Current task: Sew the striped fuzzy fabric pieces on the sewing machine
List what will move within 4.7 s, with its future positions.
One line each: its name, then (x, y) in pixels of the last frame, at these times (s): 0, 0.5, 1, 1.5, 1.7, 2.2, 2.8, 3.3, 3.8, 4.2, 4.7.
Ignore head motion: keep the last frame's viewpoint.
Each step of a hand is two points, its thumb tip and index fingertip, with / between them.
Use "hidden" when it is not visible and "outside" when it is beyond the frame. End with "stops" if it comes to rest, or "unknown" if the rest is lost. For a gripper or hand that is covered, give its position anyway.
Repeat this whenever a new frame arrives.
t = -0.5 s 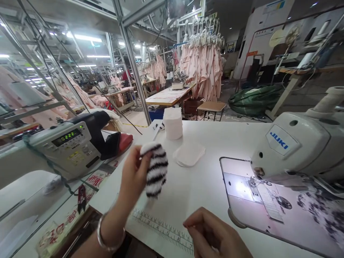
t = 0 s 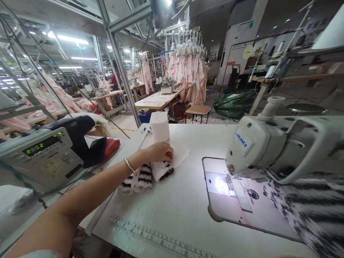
striped fuzzy fabric piece: (309, 211) (309, 211) outside (234, 239) (219, 203) (218, 225) (209, 225) (206, 223) (223, 226) (226, 215) (223, 209)
thin white lining piece: (178, 154) (212, 175) hidden hidden hidden hidden hidden hidden hidden hidden hidden
left hand: (171, 161)/(171, 159) (206, 176)/(204, 179) outside (248, 217)/(245, 218) (221, 190)/(216, 189) (216, 191)/(211, 191) (206, 190)/(198, 191) (204, 188)/(199, 190) (224, 214)/(237, 202) (222, 206)/(240, 193) (222, 205)/(227, 205)

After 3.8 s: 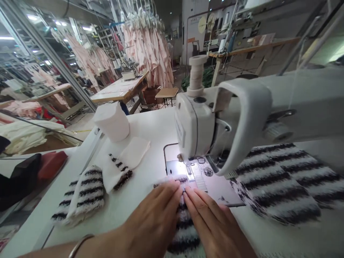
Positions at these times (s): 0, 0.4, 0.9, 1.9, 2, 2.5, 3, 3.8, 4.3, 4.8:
striped fuzzy fabric piece: (183, 215) (188, 200) (184, 194) (181, 185) (179, 181) (175, 166) (172, 170) (177, 181) (182, 179) (176, 178)
left hand: (177, 210)/(188, 192) (178, 198)/(192, 179) (175, 200)/(181, 197) (184, 224)/(196, 215) (182, 212)/(192, 207) (180, 185)/(184, 181) (175, 179)/(184, 179) (172, 189)/(184, 190) (188, 193)/(193, 186) (189, 204)/(190, 203)
right hand: (203, 221)/(186, 198) (208, 203)/(189, 182) (219, 200)/(190, 189) (206, 246)/(190, 218) (205, 238)/(189, 211) (213, 199)/(188, 183) (208, 208)/(184, 183) (214, 196)/(189, 184) (234, 201)/(204, 184) (237, 222)/(205, 200)

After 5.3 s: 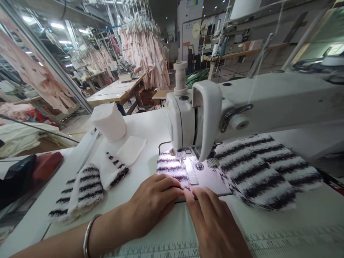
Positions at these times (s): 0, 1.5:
striped fuzzy fabric piece: (173, 173) (153, 193)
left hand: (179, 197)/(187, 196) (148, 199)/(159, 195)
right hand: (207, 214)/(185, 190) (166, 216)/(166, 210)

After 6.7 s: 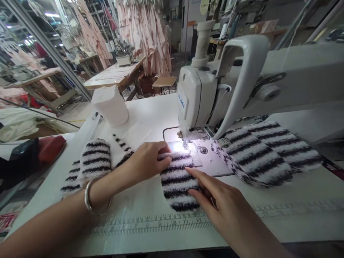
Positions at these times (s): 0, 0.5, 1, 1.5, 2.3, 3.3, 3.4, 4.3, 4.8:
striped fuzzy fabric piece: (179, 182) (176, 184) (177, 185) (187, 180) (185, 173) (182, 168) (181, 164) (176, 149) (176, 151)
left hand: (170, 158)/(168, 160) (173, 158)/(168, 160) (173, 157)/(166, 158) (183, 180)/(190, 163) (180, 169)/(188, 159) (186, 186)/(192, 186) (184, 181)/(191, 182) (180, 158)/(186, 153) (175, 158)/(181, 160)
right hand: (194, 186)/(185, 168) (195, 188)/(182, 169) (196, 188)/(184, 167) (206, 183)/(188, 165) (214, 172)/(190, 160) (209, 214)/(190, 193) (207, 209)/(187, 188) (213, 164)/(189, 155) (207, 171)/(187, 158)

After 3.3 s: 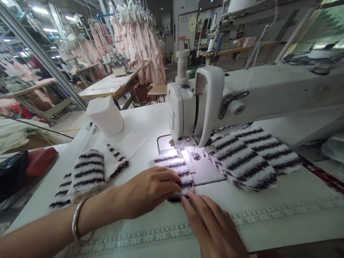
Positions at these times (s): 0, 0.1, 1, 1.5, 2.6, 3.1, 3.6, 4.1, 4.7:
striped fuzzy fabric piece: (175, 176) (174, 172) (169, 157) (169, 159) (174, 165) (172, 165) (171, 163) (169, 159) (162, 139)
left hand: (179, 195)/(185, 194) (176, 190)/(183, 189) (173, 166)/(179, 160) (168, 166)/(175, 168) (184, 181)/(184, 171) (178, 182)/(179, 184) (178, 188)/(186, 183) (177, 184)/(186, 176) (169, 156)/(174, 155)
right hand: (202, 222)/(183, 201) (200, 217)/(181, 196) (205, 170)/(182, 162) (199, 177)/(180, 165) (222, 183)/(194, 166) (219, 194)/(192, 175) (217, 201)/(188, 176) (207, 190)/(186, 173) (210, 182)/(183, 164)

